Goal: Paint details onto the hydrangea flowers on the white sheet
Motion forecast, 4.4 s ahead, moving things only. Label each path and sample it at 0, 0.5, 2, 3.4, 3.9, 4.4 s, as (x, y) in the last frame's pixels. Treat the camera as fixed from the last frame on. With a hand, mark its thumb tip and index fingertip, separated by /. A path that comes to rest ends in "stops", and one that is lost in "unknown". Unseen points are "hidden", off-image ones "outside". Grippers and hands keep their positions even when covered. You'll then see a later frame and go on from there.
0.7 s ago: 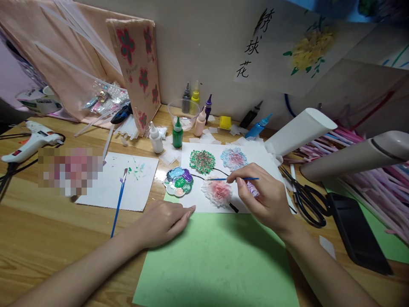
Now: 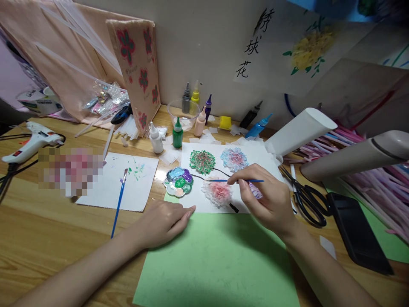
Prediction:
thin blue detail paintbrush: (235, 181) (235, 181) (231, 183) (222, 190) (236, 181) (235, 183)
right hand: (239, 182)/(229, 184) (240, 181)/(230, 185) (238, 184)/(227, 186) (230, 193)/(218, 192) (245, 181)/(233, 184) (242, 183)/(232, 187)

